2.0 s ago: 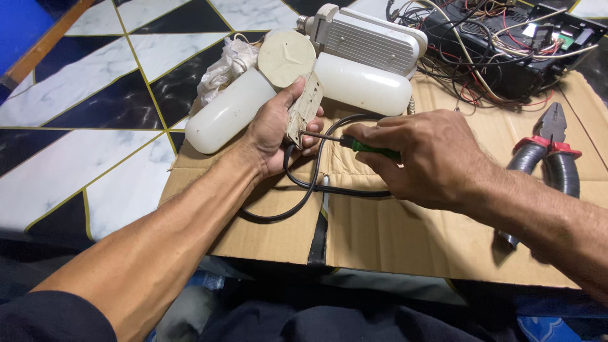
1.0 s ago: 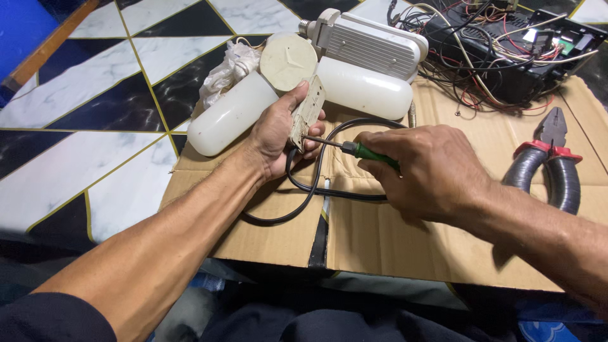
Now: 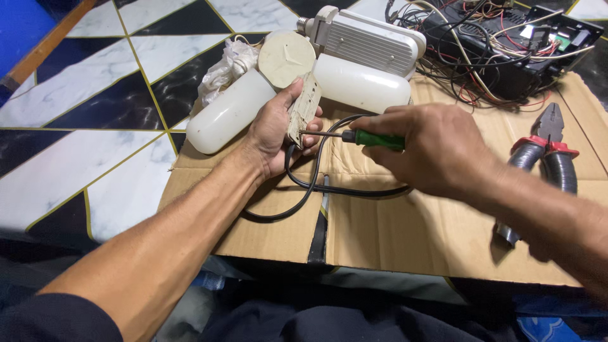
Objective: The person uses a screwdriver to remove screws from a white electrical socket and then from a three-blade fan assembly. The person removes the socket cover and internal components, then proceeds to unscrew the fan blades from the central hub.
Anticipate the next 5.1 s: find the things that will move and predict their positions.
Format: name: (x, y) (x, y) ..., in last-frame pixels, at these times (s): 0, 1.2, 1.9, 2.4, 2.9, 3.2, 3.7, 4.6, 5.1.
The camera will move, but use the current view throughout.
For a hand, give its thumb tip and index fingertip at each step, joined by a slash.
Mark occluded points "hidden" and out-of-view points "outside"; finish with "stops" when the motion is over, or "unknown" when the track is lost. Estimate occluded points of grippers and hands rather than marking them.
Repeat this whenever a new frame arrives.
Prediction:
green-handled screwdriver: (361, 138) (356, 143) (361, 144) (365, 148) (366, 142) (359, 145) (367, 142) (372, 107) (375, 105)
white socket base with black cord: (297, 112) (298, 113) (299, 112) (302, 113) (303, 113) (302, 113) (303, 114) (330, 101) (328, 102)
white socket cover plate: (304, 108) (305, 109) (306, 108) (309, 109) (309, 109) (308, 109) (309, 110) (338, 98) (341, 99)
left hand: (296, 76)/(317, 110) (297, 77)/(317, 108) (299, 76)/(318, 111) (300, 77)/(320, 109) (302, 76)/(320, 110) (302, 77)/(321, 110) (302, 78)/(321, 110) (331, 69)/(355, 98) (326, 69)/(354, 92)
right hand: (374, 154)/(370, 134) (365, 150)/(382, 166) (364, 156)/(367, 149) (363, 139)/(371, 170) (370, 150)/(375, 141) (363, 145)/(384, 167) (370, 155)/(385, 137) (332, 127)/(340, 139) (331, 134)/(345, 143)

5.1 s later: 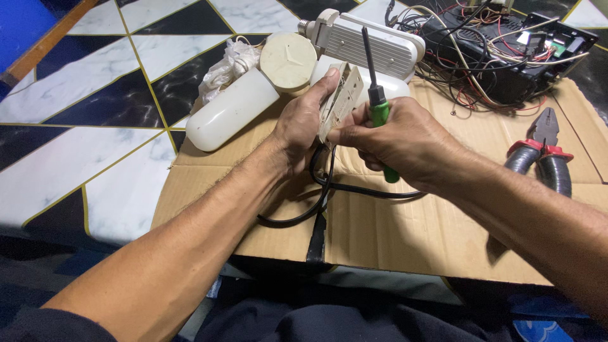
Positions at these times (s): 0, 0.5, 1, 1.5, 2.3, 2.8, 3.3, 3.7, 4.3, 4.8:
green-handled screwdriver: (378, 106) (386, 111) (431, 112) (450, 108) (432, 95) (446, 93) (459, 94) (498, 96) (540, 77) (523, 58)
white socket base with black cord: (332, 103) (332, 109) (328, 117) (336, 132) hidden hidden hidden (326, 131) stops
white socket cover plate: (344, 100) (354, 100) (397, 103) (415, 101) (394, 103) (393, 97) (419, 97) (452, 97) (481, 121) (484, 135)
left hand: (329, 70)/(357, 93) (325, 70)/(353, 98) (320, 87)/(339, 104) (337, 107)/(335, 119) (390, 94)/(380, 127) (383, 85)/(386, 123) (405, 92)/(406, 127) (427, 117)/(447, 129) (466, 134)/(474, 143) (462, 141)/(457, 137)
right hand: (334, 134)/(347, 144) (347, 134)/(360, 143) (390, 128)/(391, 144) (407, 116)/(403, 131) (395, 134)/(401, 135) (400, 123)/(409, 133) (413, 120)/(429, 146) (454, 122)/(468, 138) (489, 79)/(490, 97) (515, 73)/(498, 76)

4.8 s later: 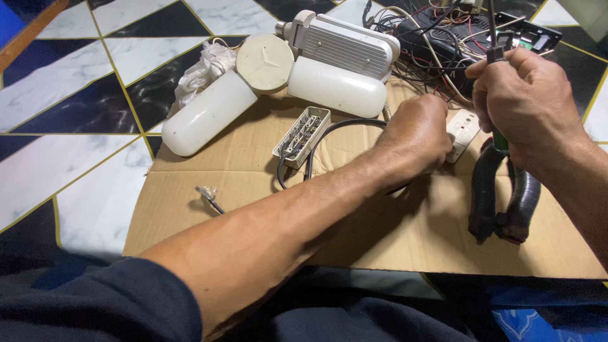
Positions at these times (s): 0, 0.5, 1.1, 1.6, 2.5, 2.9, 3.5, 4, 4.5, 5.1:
green-handled screwdriver: (496, 57) (405, 79) (374, 94) (372, 106) (371, 126) (375, 132) (371, 136) (375, 134) (373, 125) (354, 151)
white socket base with black cord: (302, 137) (303, 128) (302, 134) (312, 140) (320, 156) (323, 153) (323, 152) (319, 147) (302, 130) (286, 128)
white socket cover plate: (461, 133) (432, 156) stops
left hand: (442, 139)/(437, 135) (309, 143)/(278, 123) (310, 158)/(286, 134) (318, 162)/(305, 132) (325, 175)/(317, 154) (328, 174)/(315, 147) (329, 173)/(319, 146) (328, 166)/(310, 147) (282, 99)/(302, 126) (276, 88)/(305, 117)
right hand: (489, 71)/(474, 75) (412, 100)/(415, 76) (394, 71)/(414, 45) (386, 83)/(403, 64) (367, 102)/(393, 89) (386, 115)/(406, 96) (386, 121)/(406, 108) (392, 125)/(405, 114) (398, 128)/(407, 114) (369, 151)/(372, 166)

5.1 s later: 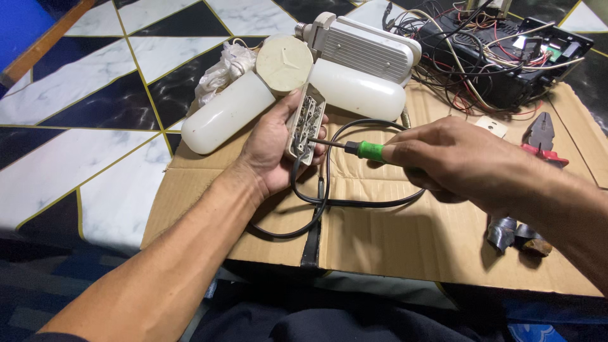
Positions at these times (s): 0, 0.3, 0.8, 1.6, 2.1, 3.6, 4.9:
green-handled screwdriver: (371, 151) (376, 149) (369, 149) (378, 119) (382, 114) (386, 113) (391, 118)
right hand: (386, 152)/(389, 167) (385, 132)/(359, 167) (384, 144)/(381, 162) (394, 101)/(391, 103) (405, 82)/(403, 89) (421, 104)/(418, 90) (429, 103)/(429, 91)

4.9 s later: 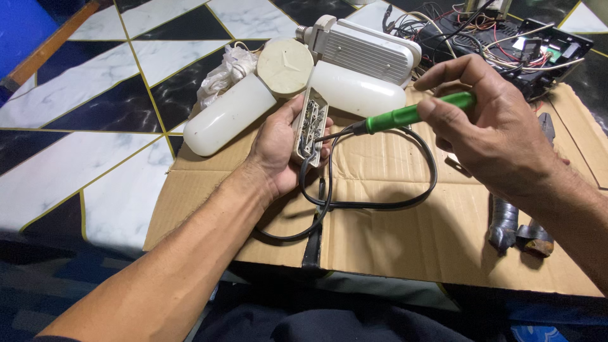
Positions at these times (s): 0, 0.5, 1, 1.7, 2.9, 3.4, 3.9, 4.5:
green-handled screwdriver: (389, 121) (390, 125) (424, 90) (372, 106) (350, 112) (386, 127) (386, 131) (389, 123)
white socket base with black cord: (312, 128) (310, 129) (307, 124) (325, 110) (313, 114) (302, 114) (308, 115) (311, 114)
left hand: (299, 92)/(326, 119) (297, 95)/(325, 120) (292, 92)/(322, 109) (303, 80)/(335, 96) (290, 81)/(325, 98) (282, 79)/(316, 105) (287, 82)/(320, 102) (291, 79)/(323, 106)
right hand: (426, 106)/(427, 94) (421, 106)/(416, 102) (454, 89)/(433, 103) (334, 147)/(347, 158) (356, 135)/(358, 146) (404, 129)/(395, 128) (414, 128)/(403, 134) (422, 122)/(418, 120)

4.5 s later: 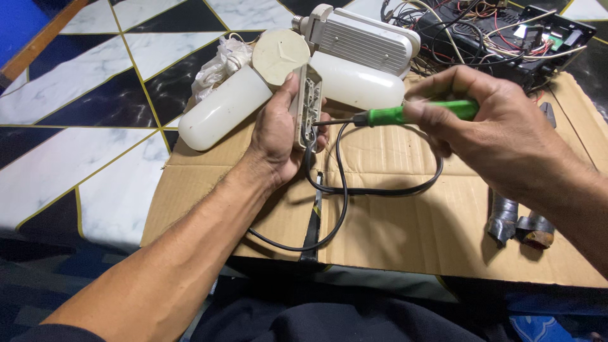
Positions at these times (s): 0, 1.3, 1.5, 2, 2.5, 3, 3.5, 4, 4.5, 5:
green-handled screwdriver: (388, 116) (392, 118) (393, 121) (392, 121) (399, 132) (400, 137) (403, 93) (367, 100) (367, 96) (377, 111)
white socket base with black cord: (309, 107) (310, 112) (312, 113) (311, 110) (319, 110) (320, 110) (329, 108) (332, 109) (329, 109) (319, 110)
left hand: (288, 71)/(321, 99) (289, 75)/(322, 102) (292, 75)/(324, 103) (290, 75)/(323, 101) (298, 71)/(331, 95) (302, 71)/(335, 97) (306, 70)/(342, 99) (310, 71)/(350, 88) (307, 75)/(342, 98) (295, 75)/(333, 96)
right hand: (421, 114)/(417, 113) (440, 107)/(426, 108) (441, 87)/(416, 111) (435, 116)/(425, 113) (435, 143)/(439, 137) (433, 152)/(432, 144) (380, 126)/(387, 141) (337, 135)/(349, 148) (344, 130)/(351, 141) (353, 134)/(359, 148)

